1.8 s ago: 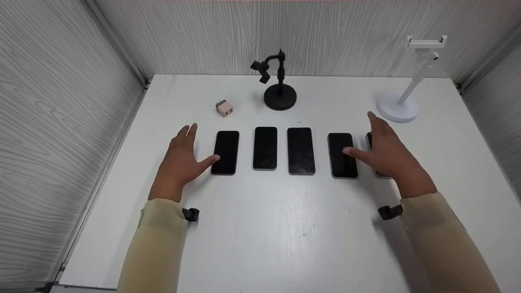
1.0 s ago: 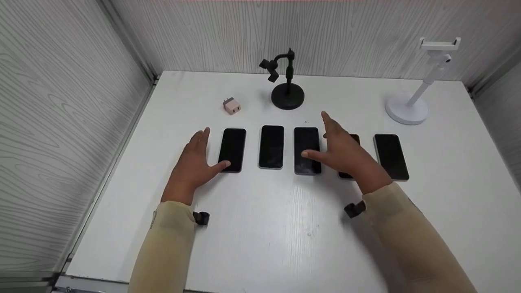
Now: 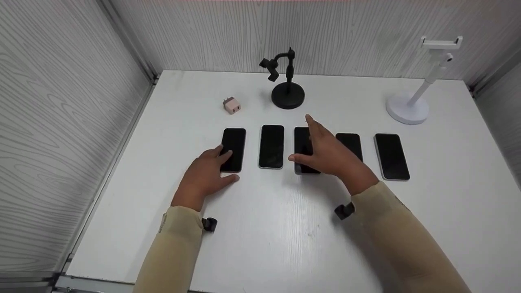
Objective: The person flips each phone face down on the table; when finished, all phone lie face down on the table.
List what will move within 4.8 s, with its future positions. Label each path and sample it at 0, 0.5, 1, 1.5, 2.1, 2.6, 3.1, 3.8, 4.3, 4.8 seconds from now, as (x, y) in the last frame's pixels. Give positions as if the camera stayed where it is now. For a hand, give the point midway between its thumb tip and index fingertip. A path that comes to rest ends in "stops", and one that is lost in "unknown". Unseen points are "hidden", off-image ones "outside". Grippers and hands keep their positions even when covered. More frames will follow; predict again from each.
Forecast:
pink-backed smartphone: (233, 151) (233, 160) (234, 171) (233, 177) (236, 183) (239, 187) (239, 188) (237, 185) (235, 185) (232, 185)
left hand: (232, 160) (231, 169) (234, 180) (234, 188) (234, 192) (236, 196) (236, 198) (230, 195) (227, 192) (221, 188)
right hand: (294, 132) (292, 133) (287, 138) (279, 146) (265, 161) (254, 171) (250, 175) (243, 178) (240, 189) (239, 198)

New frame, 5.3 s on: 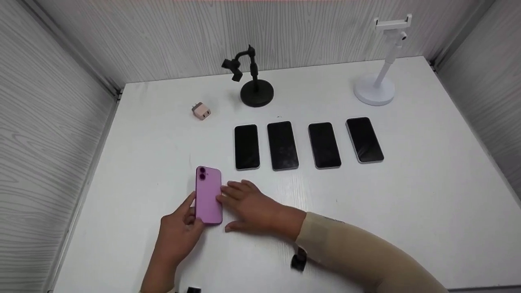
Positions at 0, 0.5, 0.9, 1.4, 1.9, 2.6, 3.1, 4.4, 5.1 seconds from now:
mint green smartphone: (247, 147) (247, 147) (247, 147) (247, 147) (247, 147) (247, 147) (247, 147) (248, 164) (250, 185)
left hand: (196, 199) (198, 204) (196, 206) (196, 209) (196, 209) (200, 211) stops
right hand: (218, 207) (216, 207) (215, 207) (215, 206) (215, 206) (215, 209) (230, 169) (240, 186) (245, 209)

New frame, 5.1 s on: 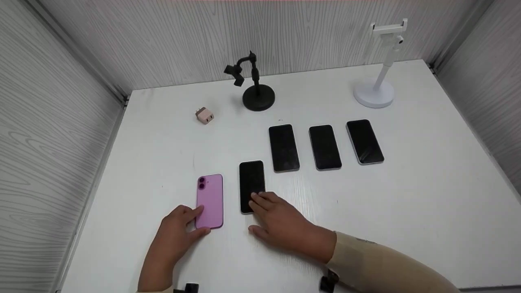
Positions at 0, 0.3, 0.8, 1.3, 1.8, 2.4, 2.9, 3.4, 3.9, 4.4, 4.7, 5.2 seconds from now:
left hand: (203, 214) (202, 214) (229, 209) (241, 205) (243, 204) (243, 204) (242, 203) (242, 203) (242, 204) (245, 203) (245, 200) (237, 197)
right hand: (247, 210) (247, 213) (248, 213) (249, 213) (253, 184) (250, 165) (251, 163) (255, 171) (257, 182) (251, 189) (246, 195) (247, 201)

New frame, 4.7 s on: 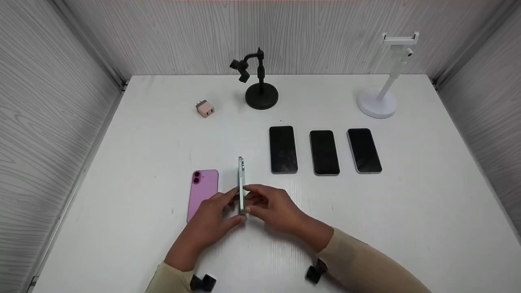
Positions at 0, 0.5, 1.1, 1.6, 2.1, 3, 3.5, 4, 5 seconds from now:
white-backed smartphone: (283, 149) (283, 149) (283, 149) (283, 149) (283, 149) (283, 149) (283, 149) (284, 158) (279, 188)
left hand: (239, 198) (232, 195) (230, 198) (229, 202) (229, 206) (230, 211) stops
right hand: (241, 194) (242, 200) (248, 198) (248, 201) (248, 203) (250, 193) (276, 156) (277, 168) (277, 200)

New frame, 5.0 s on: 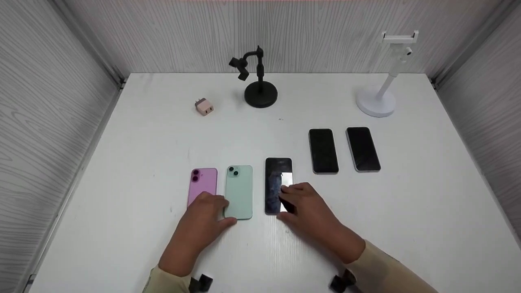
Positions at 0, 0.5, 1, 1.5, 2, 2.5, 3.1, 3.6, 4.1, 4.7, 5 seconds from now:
left hand: (229, 209) (262, 204) (267, 204) (267, 204) (266, 203) (266, 203) (267, 202) (269, 203) (272, 200) (269, 195) (267, 196)
right hand: (276, 199) (276, 202) (281, 185) (280, 161) (281, 161) (284, 162) (282, 183) (282, 184) (276, 189) stops

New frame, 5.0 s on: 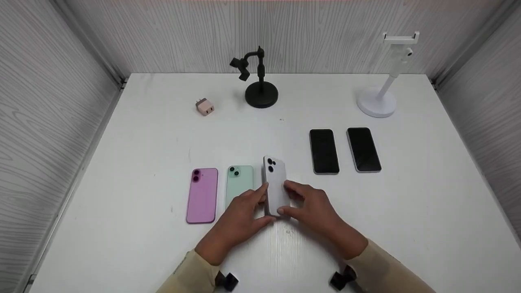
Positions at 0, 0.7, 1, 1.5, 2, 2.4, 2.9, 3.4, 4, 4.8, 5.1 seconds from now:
black-screened smartphone: (324, 151) (324, 151) (324, 151) (324, 151) (324, 151) (324, 151) (323, 152) (324, 152) (321, 162) (320, 186) (319, 190)
left hand: (267, 196) (264, 199) (264, 201) (263, 208) stops
right hand: (278, 191) (283, 196) (283, 198) (282, 201) (281, 200) (304, 162) (316, 143) (316, 134) (314, 145) (313, 167) (312, 171)

